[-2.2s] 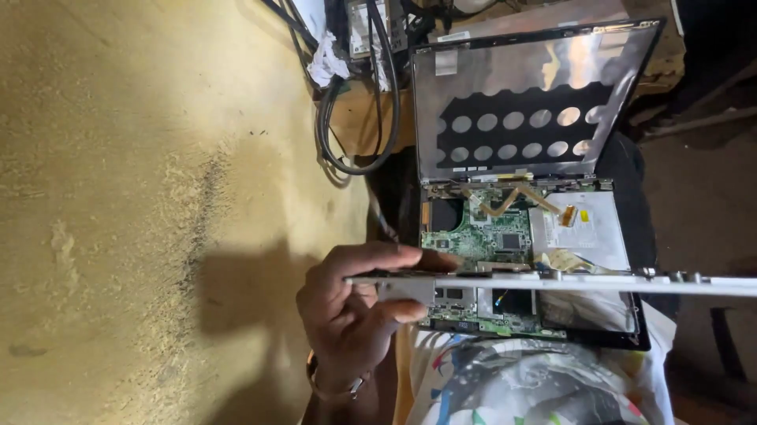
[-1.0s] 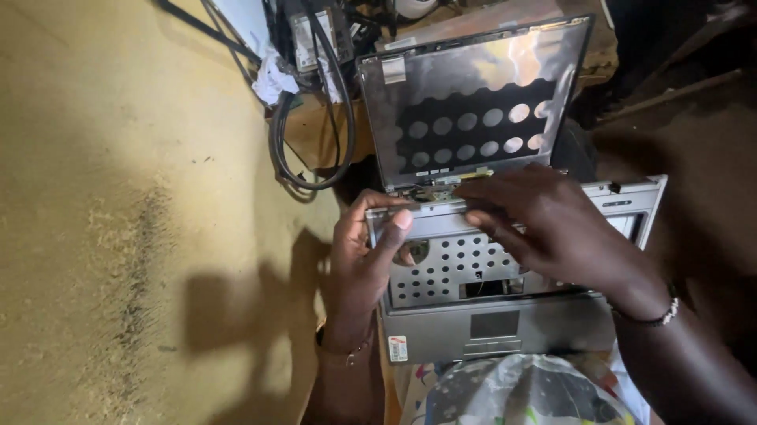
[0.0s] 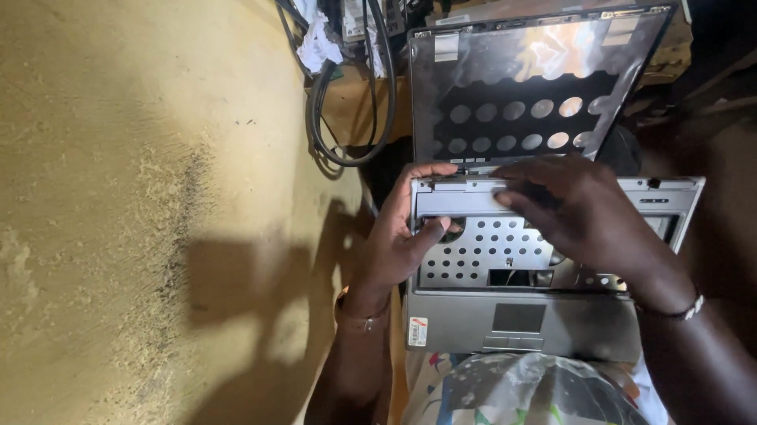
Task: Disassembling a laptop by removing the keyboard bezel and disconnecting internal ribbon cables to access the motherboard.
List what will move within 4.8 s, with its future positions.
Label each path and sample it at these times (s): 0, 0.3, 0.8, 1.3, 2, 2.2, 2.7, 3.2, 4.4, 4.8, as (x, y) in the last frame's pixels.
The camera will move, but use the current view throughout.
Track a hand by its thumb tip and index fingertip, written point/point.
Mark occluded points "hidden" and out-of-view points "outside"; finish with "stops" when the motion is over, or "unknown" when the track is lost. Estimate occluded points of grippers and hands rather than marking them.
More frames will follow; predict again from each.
gray bezel strip with buttons: (554, 198) (563, 199) (560, 200) (574, 205) (588, 225) (609, 240) (535, 331) stops
tan ribbon cable with orange connector: (524, 184) (524, 184) (524, 184) (524, 184) (524, 184) (524, 184) (524, 184) (479, 187) (508, 161) (508, 161)
left hand: (449, 218)/(449, 175) (437, 231)/(447, 161) (440, 222)/(441, 171) (451, 222)/(455, 174) (450, 217)/(448, 176) (440, 203)/(441, 178) (421, 209)/(428, 201) (424, 211)/(431, 206) (446, 207)/(451, 186) (429, 193)/(439, 177)
right hand: (497, 206)/(492, 173) (450, 207)/(455, 177) (454, 200)/(452, 188) (457, 212)/(467, 191) (546, 205)/(547, 215) (613, 205)/(602, 198) (463, 306)/(453, 289) (478, 198)/(480, 189) (602, 236)/(597, 200) (603, 224)/(600, 198)

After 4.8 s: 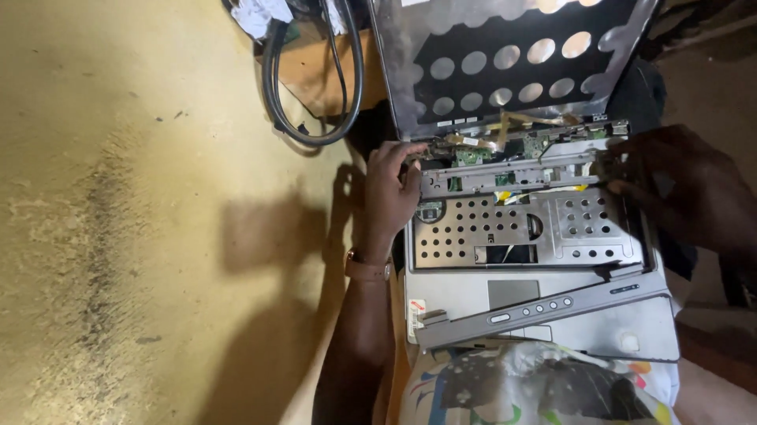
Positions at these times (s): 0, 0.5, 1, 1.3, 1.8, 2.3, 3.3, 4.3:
silver laptop top case with touchpad: (535, 251) (532, 249) (533, 247) (535, 245) (532, 246) (533, 247) (518, 246) (518, 246)
tan ribbon cable with orange connector: (506, 118) (506, 118) (506, 118) (499, 127) (495, 127) (497, 127) (458, 144) (454, 160)
left hand: (414, 165)/(424, 146) (388, 166)/(399, 155) (407, 154)/(415, 131) (430, 149)/(437, 142) (436, 153)/(429, 141) (434, 154)/(434, 140) (389, 155)/(404, 143) (429, 154)/(417, 147)
right hand: (616, 186)/(614, 156) (618, 180)/(626, 138) (609, 179)/(613, 142) (614, 178)/(616, 140) (604, 181)/(606, 144) (604, 181)/(608, 146) (470, 171)/(453, 130) (465, 201)/(453, 162)

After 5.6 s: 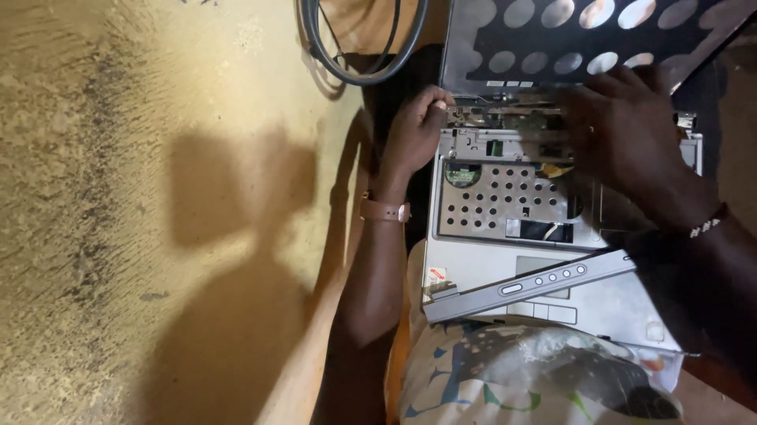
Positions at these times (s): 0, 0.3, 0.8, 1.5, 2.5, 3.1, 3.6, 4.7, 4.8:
tan ribbon cable with orange connector: (556, 109) (582, 110) (507, 112) (522, 111) (538, 94) (539, 93) (540, 111) (552, 112) (555, 110)
left hand: (440, 106)/(451, 109) (441, 106)/(452, 109) (445, 105)/(454, 108) (443, 106)/(452, 110) (441, 108)/(453, 109) (442, 108)/(453, 109) (443, 108)/(455, 108) (451, 134)/(460, 100) (453, 129)/(460, 96)
right hand: (572, 128)/(553, 92) (588, 108)/(579, 93) (530, 145)/(502, 86) (545, 131)/(524, 101) (547, 92)/(540, 85) (550, 101)/(540, 87) (570, 126)/(556, 108) (561, 134)/(548, 111) (564, 132)/(550, 109)

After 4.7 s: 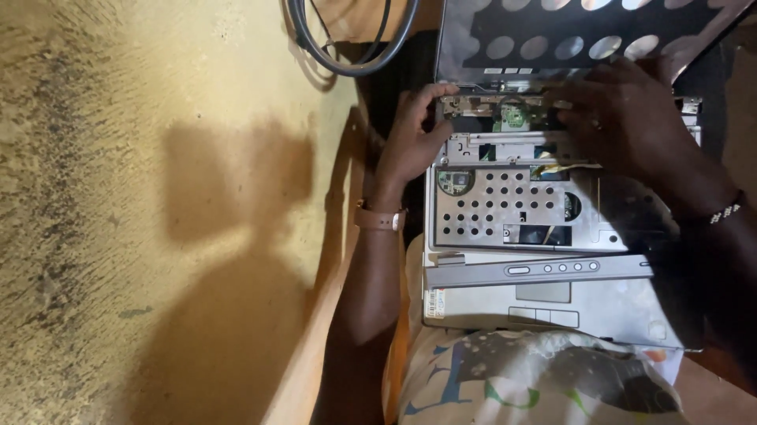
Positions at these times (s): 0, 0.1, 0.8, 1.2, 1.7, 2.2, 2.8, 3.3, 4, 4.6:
tan ribbon cable with orange connector: (551, 102) (554, 100) (549, 103) (559, 101) (556, 107) (605, 105) (620, 81) (598, 66) (595, 66) (592, 57)
left hand: (447, 126)/(456, 91) (449, 121)/(456, 87) (492, 118)/(487, 95) (457, 115)/(461, 85) (508, 118)/(504, 114) (504, 116)/(503, 113) (498, 118)/(496, 109) (439, 95)/(453, 82) (457, 98)/(467, 87) (464, 97)/(470, 87)
right hand: (560, 125)/(547, 101) (563, 122)/(549, 99) (574, 116)/(546, 99) (578, 113)/(557, 95) (578, 116)/(565, 103) (625, 107)/(616, 71) (671, 74)/(663, 44) (646, 102)/(644, 87) (668, 95)/(678, 63) (647, 104)/(639, 85)

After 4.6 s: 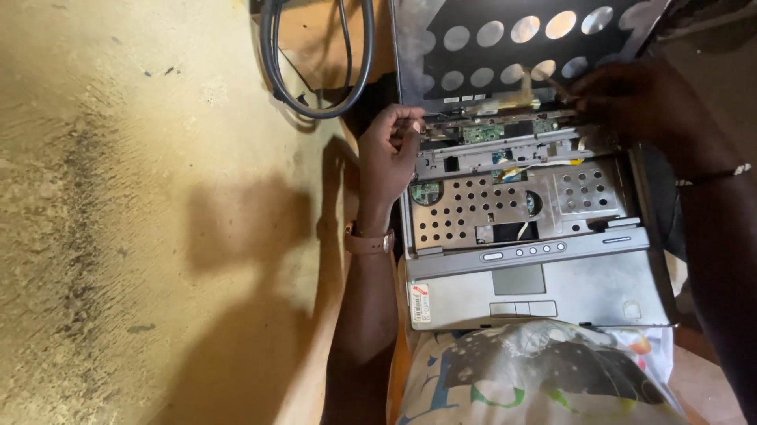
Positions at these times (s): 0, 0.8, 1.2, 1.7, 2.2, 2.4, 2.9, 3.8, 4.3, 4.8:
tan ribbon cable with orange connector: (528, 78) (519, 157) (502, 170) (483, 187) (477, 194) (476, 198) (479, 166) (442, 155) stops
left hand: (416, 123)/(422, 114) (536, 181)/(520, 139) (500, 181)/(490, 171) (479, 200)/(476, 195) (469, 229)/(471, 228) (471, 227)/(471, 226) (468, 158)/(465, 116) (408, 143)/(413, 122) (436, 142)/(419, 113) (429, 135)/(438, 114)
right hand: (581, 112)/(572, 97) (546, 151)/(541, 133) (520, 194)/(494, 143) (486, 204)/(473, 185) (488, 246)/(479, 224) (484, 244)/(480, 230) (508, 123)/(506, 141) (458, 146)/(460, 141) (441, 140)/(461, 155) (447, 140)/(459, 159)

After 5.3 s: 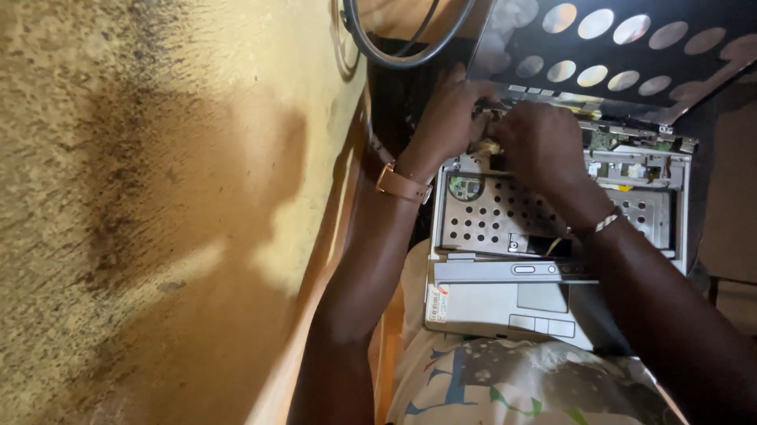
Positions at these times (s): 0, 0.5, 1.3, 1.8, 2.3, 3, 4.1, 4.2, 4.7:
tan ribbon cable with orange connector: (488, 144) (489, 141) (491, 154) (490, 157) (488, 156) (506, 153) (512, 171) stops
left hand: (483, 119)/(499, 101) (486, 122)/(498, 96) (483, 128)/(487, 111) (481, 126)/(488, 108) (487, 144)/(488, 96) (511, 146)/(521, 125) (512, 179)/(523, 153) (521, 182)/(524, 155) (524, 172)/(516, 161)
right hand: (494, 124)/(511, 150) (493, 124)/(508, 135) (501, 141)/(490, 138) (491, 141)/(498, 142) (504, 139)/(504, 145) (520, 151)/(525, 153) (525, 166)/(533, 162) (525, 166)/(532, 162) (527, 164)/(538, 149)

